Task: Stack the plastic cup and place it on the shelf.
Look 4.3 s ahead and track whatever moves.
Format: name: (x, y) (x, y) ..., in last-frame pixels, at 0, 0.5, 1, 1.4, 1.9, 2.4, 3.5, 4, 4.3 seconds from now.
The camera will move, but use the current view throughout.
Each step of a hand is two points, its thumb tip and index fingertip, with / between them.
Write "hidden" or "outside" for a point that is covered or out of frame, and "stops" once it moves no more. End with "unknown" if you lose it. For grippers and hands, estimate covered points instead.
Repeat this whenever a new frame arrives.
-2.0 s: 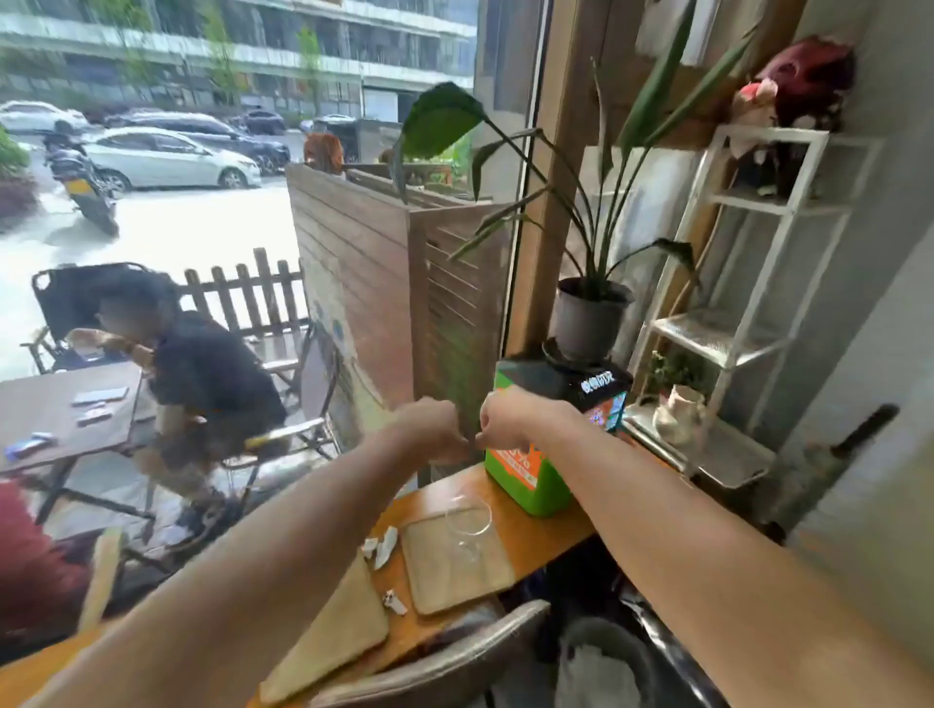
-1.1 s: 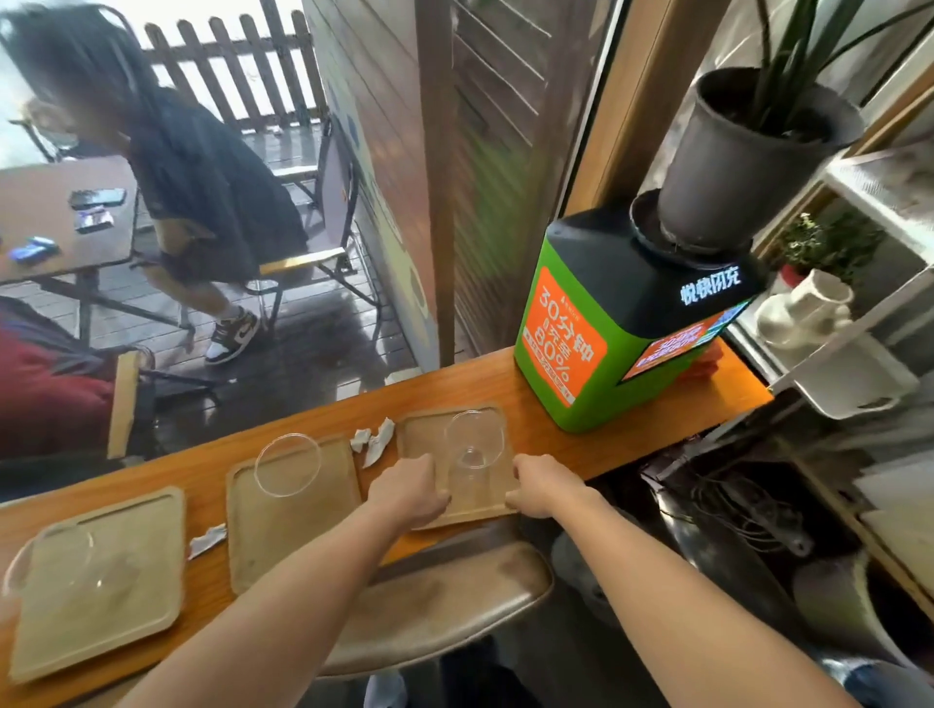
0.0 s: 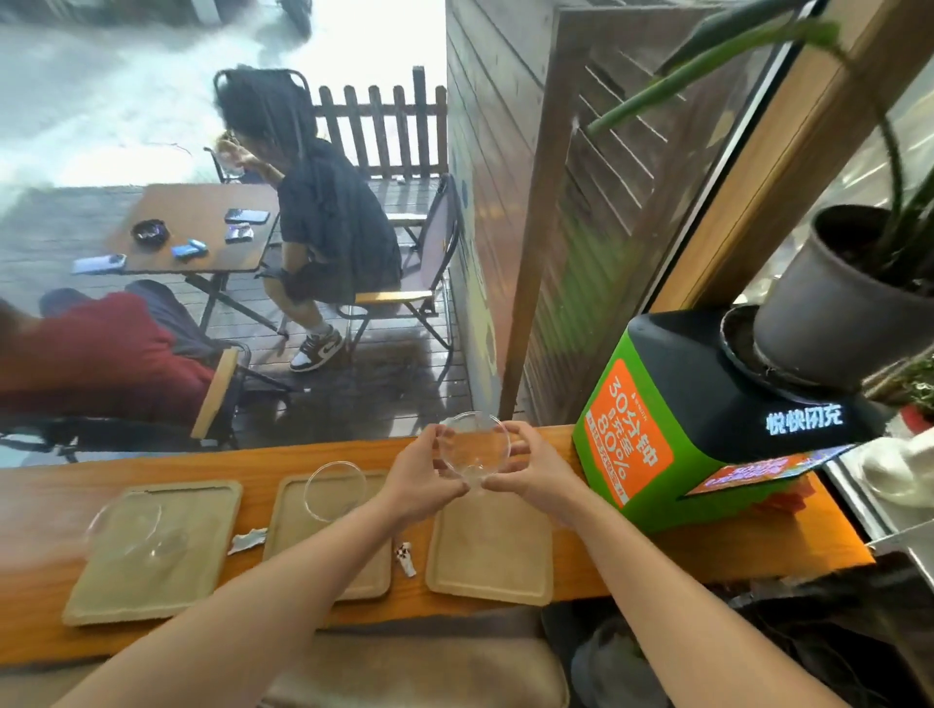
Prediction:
clear plastic cup: (474, 448) (343, 409) (167, 452) (68, 478) (107, 513) (126, 536) stops
clear plastic cup: (337, 496) (337, 496) (337, 496) (337, 496) (337, 496) (337, 496) (337, 496) (335, 494) (283, 487)
left hand: (476, 486)/(460, 437) (355, 446)/(321, 399) (171, 485)/(148, 436) (67, 510)/(48, 447) (98, 543)/(95, 485) (107, 571)/(120, 512) (301, 528)/(307, 495) (317, 520)/(327, 467) (277, 517)/(283, 464)
right hand: (475, 483)/(492, 427) (345, 449)/(357, 388) (153, 492)/(180, 432) (44, 518)/(93, 458) (84, 547)/(134, 484) (126, 570)/(147, 516) (351, 537)/(381, 512) (338, 523)/(354, 474) (280, 520)/(306, 465)

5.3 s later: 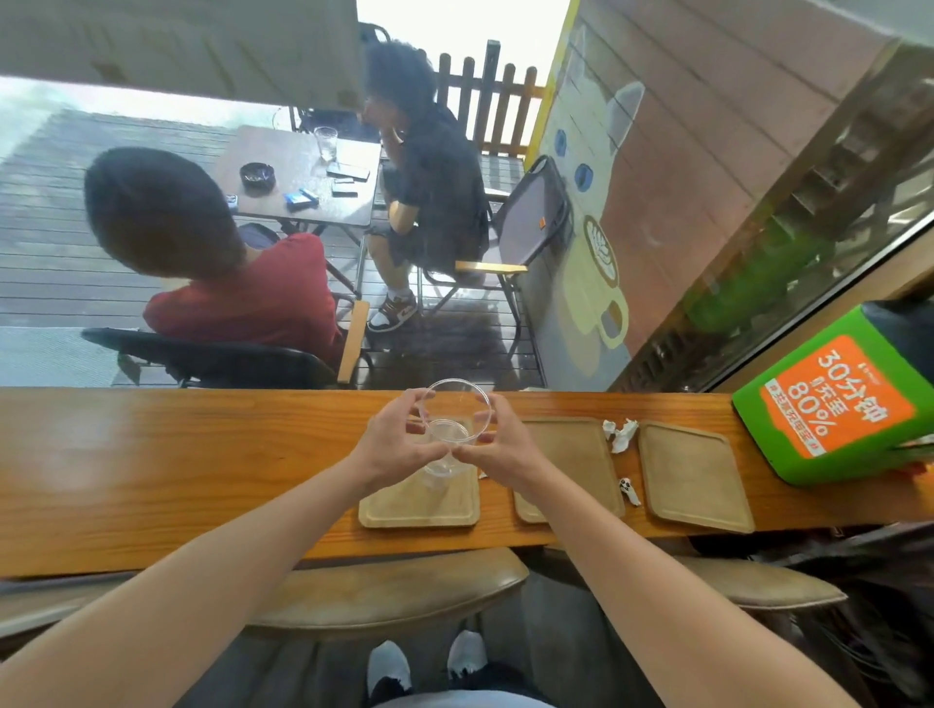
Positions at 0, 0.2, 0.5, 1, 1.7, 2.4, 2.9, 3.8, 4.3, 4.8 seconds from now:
clear plastic cup: (444, 447) (444, 447) (444, 447) (446, 454) (468, 438) (923, 579) outside outside outside outside
clear plastic cup: (455, 413) (452, 429) (447, 445) (448, 449) (471, 434) outside outside outside outside outside
clear plastic cup: (441, 458) (441, 458) (441, 458) (445, 460) (465, 446) (890, 582) outside outside outside outside
left hand: (456, 444)/(437, 392) (452, 460)/(432, 407) (444, 474)/(440, 423) (451, 481)/(435, 428) (466, 469)/(458, 426) (908, 616)/(918, 547) outside outside outside outside
right hand: (445, 450)/(467, 400) (444, 464)/(466, 414) (450, 479)/(455, 434) (458, 484)/(466, 439) (464, 467)/(479, 436) (924, 594)/outside outside outside outside outside

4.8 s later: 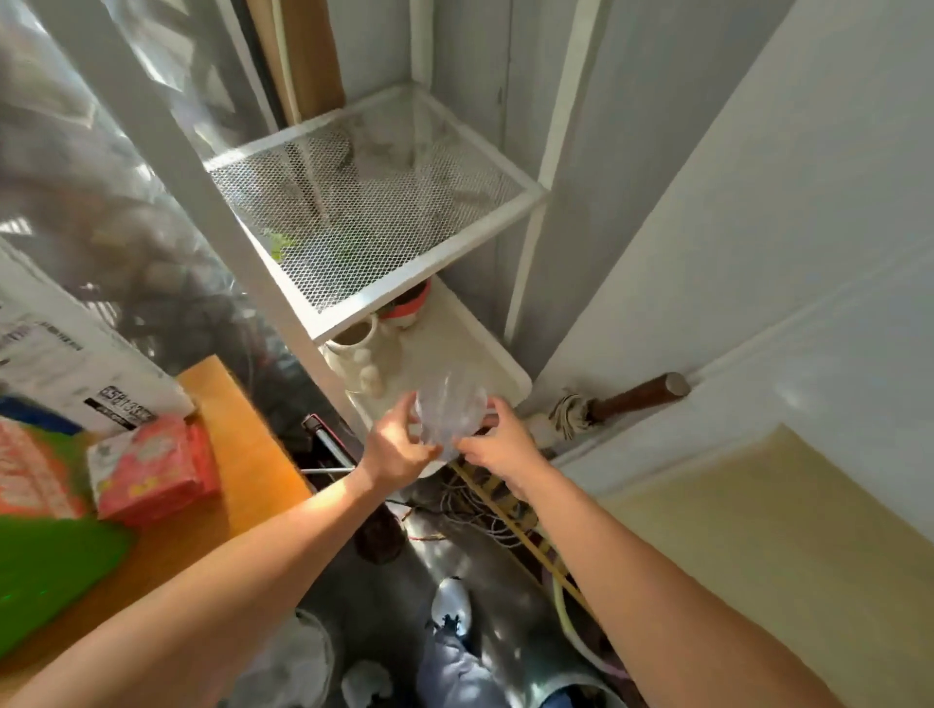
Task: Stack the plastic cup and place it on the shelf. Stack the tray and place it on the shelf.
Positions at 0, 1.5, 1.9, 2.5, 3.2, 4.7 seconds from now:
left hand: (467, 441)/(423, 391) (325, 547)/(318, 546) outside outside outside outside
right hand: (450, 444)/(470, 405) (393, 513)/(396, 516) outside outside outside outside

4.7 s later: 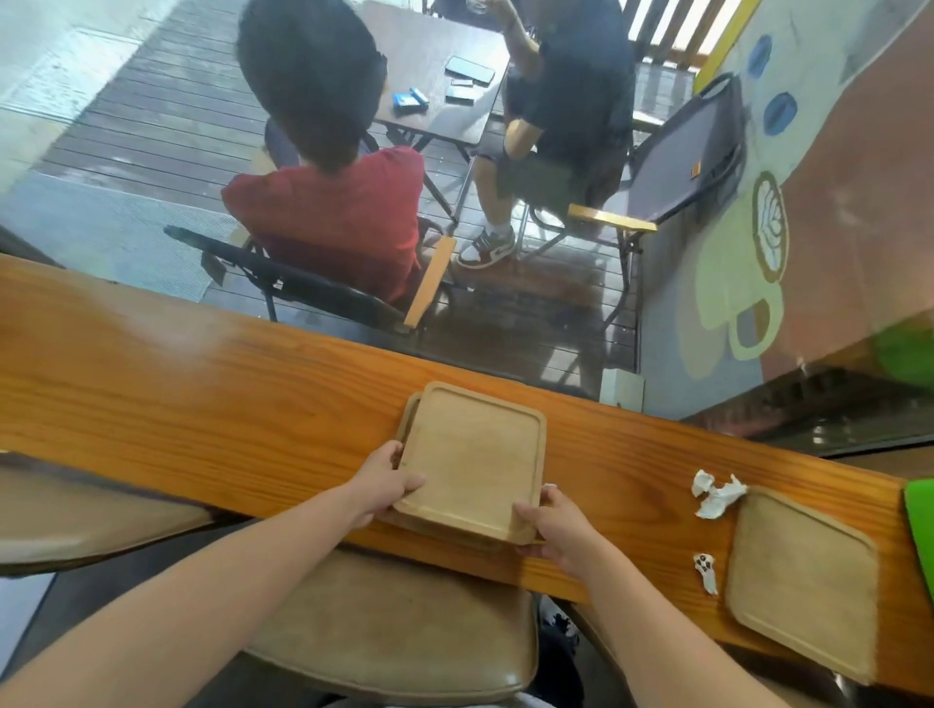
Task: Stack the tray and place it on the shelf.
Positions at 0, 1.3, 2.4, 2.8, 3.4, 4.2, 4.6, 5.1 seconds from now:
square wooden tray: (803, 581) (803, 581) (788, 574) (773, 570) (780, 589) (520, 471) (468, 463) (457, 458)
square wooden tray: (471, 461) (454, 463) stops
left hand: (426, 476)/(412, 452) (394, 482)/(383, 469) (754, 582)/(741, 582) (747, 573)/(734, 568) (762, 598)/(737, 561) (476, 497)/(461, 463) (414, 481)/(405, 449) (393, 489)/(393, 477)
right hand: (512, 505)/(518, 497) (498, 520)/(498, 525) (877, 646)/(864, 644) (862, 637)/(882, 641) (848, 641)/(866, 655) (562, 510)/(584, 505) (515, 515)/(517, 498) (496, 514)/(515, 490)

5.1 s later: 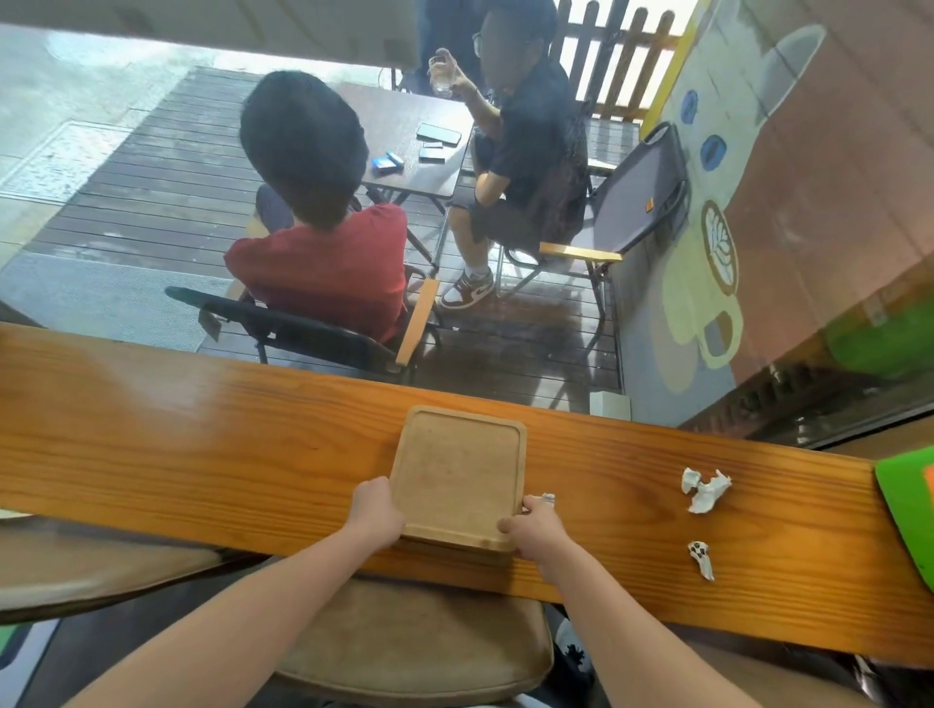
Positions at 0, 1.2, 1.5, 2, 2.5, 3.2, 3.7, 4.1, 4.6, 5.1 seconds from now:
square wooden tray: (458, 477) (446, 480) (472, 493) outside outside outside outside outside outside outside
square wooden tray: (457, 486) (445, 494) (470, 501) outside outside outside outside outside outside outside
square wooden tray: (455, 493) (443, 502) (468, 509) outside outside outside outside outside outside outside
left hand: (399, 510)/(399, 499) (408, 462)/(386, 479) (428, 474)/(413, 481) (716, 624)/(655, 597) outside outside outside outside outside outside
right hand: (500, 524)/(516, 501) (477, 500)/(489, 512) (505, 509)/(526, 521) outside outside unknown

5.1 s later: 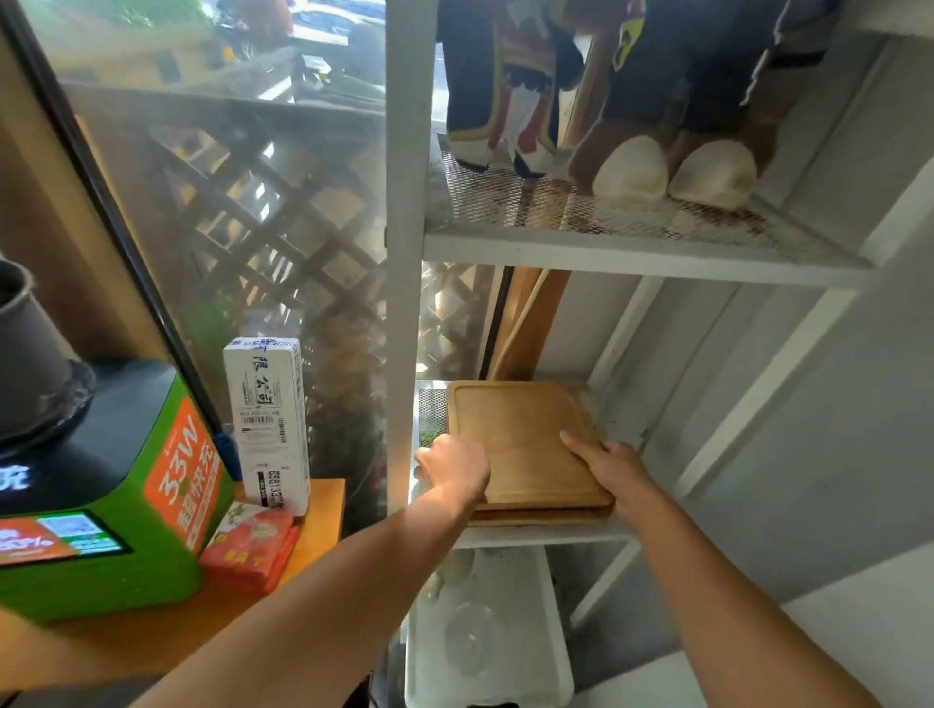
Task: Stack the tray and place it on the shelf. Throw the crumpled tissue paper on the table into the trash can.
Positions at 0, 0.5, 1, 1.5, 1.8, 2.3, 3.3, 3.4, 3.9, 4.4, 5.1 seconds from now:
square wooden tray: (525, 445) (523, 454) (517, 472) (517, 472) hidden hidden hidden hidden hidden hidden hidden
square wooden tray: (525, 457) (523, 463) (518, 483) (518, 483) hidden hidden hidden hidden hidden hidden hidden
square wooden tray: (525, 463) (523, 469) (518, 491) (518, 491) hidden hidden hidden hidden hidden hidden hidden
left hand: (449, 452)/(460, 448) (447, 456)/(452, 462) (463, 569)/(461, 567) outside outside outside outside outside outside outside outside
right hand: (557, 430)/(576, 447) (562, 443)/(571, 452) (562, 547)/(574, 552) outside outside outside outside outside outside outside outside

